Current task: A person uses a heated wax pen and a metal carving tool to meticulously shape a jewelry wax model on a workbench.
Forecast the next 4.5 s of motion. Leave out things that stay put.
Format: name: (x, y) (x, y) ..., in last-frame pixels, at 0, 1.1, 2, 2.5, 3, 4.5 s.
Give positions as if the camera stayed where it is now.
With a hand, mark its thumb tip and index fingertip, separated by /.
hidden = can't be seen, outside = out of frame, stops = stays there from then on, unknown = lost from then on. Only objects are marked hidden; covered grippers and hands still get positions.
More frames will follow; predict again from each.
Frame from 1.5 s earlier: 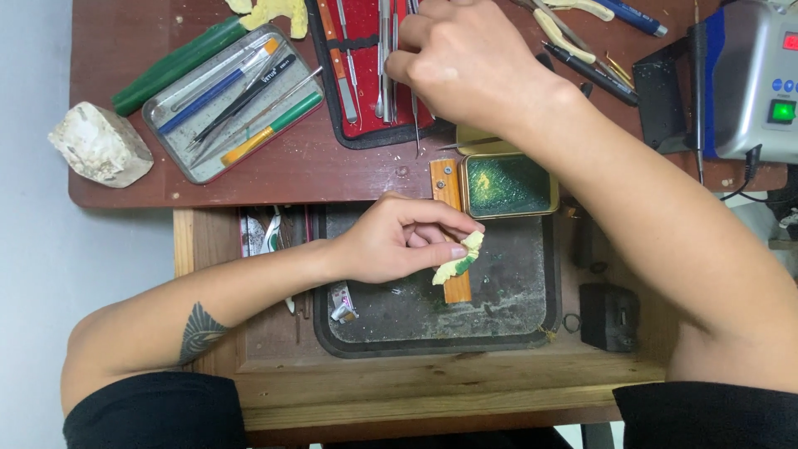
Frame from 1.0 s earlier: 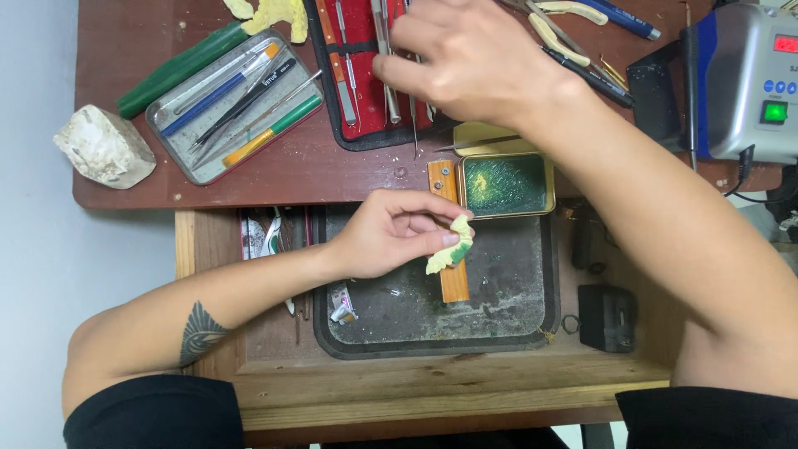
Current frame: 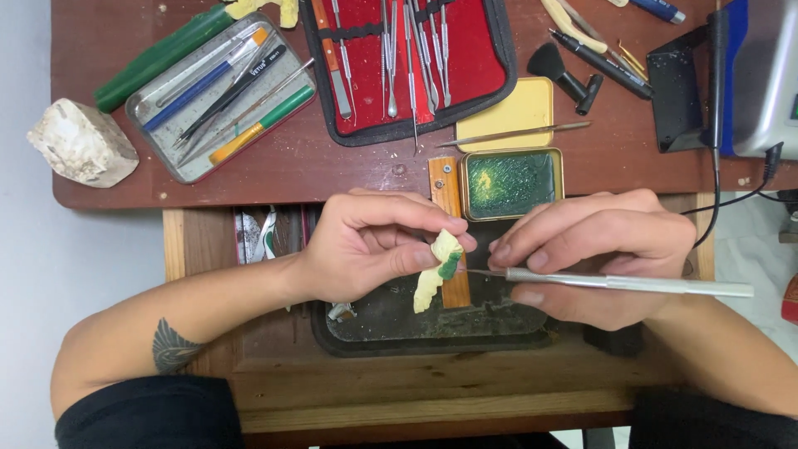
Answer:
yellow and green wax model: (439, 268) (438, 280) (436, 282) (436, 282) (439, 286) (436, 291)
silver metal carving knife: (611, 283) (598, 327) (583, 332) (573, 334) (568, 344) (584, 336)
left hand: (435, 259)/(458, 227) (444, 265)/(455, 236) (446, 268)/(455, 239) (443, 270)/(455, 241) (446, 271)/(458, 243) (442, 276)/(457, 248)
right hand: (510, 296)/(534, 267) (488, 305)/(500, 296) (500, 310)/(494, 288) (493, 298)/(516, 306) (499, 314)/(510, 317) (496, 297)/(513, 310)

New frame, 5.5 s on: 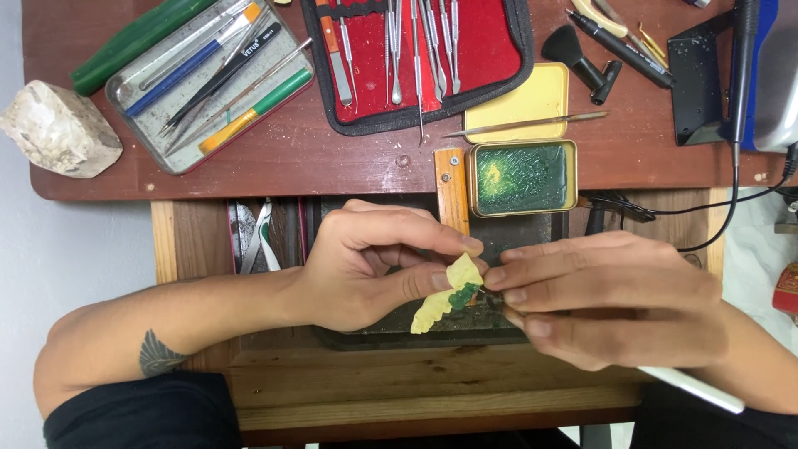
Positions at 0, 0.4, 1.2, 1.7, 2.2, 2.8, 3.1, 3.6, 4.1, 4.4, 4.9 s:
yellow and green wax model: (449, 293) (447, 297) (447, 296) (447, 292) (447, 290) (459, 291) (461, 296) (460, 303) (460, 305) (460, 308) (458, 312)
silver metal carving knife: (611, 352) (624, 348) (620, 347) (598, 358) (609, 354) (642, 340) (603, 358) (586, 374) (583, 379) (581, 386) (581, 390)
left hand: (455, 279)/(470, 245) (455, 283)/(474, 249) (454, 281)/(471, 247) (453, 279)/(469, 249) (453, 278)/(473, 242) (448, 288)/(450, 273) (453, 291)/(457, 286) (453, 302)/(454, 293) (452, 304)/(454, 295) (453, 302)/(456, 300) (458, 303)/(453, 303)
right hand: (518, 321)/(528, 327) (520, 310)/(539, 325) (517, 306)/(534, 326) (521, 331)/(528, 327) (529, 334)/(538, 331) (527, 317)/(546, 304) (501, 316)/(527, 311) (490, 321)/(509, 318) (493, 323)/(509, 319) (491, 323)/(512, 324) (491, 326)/(519, 331)

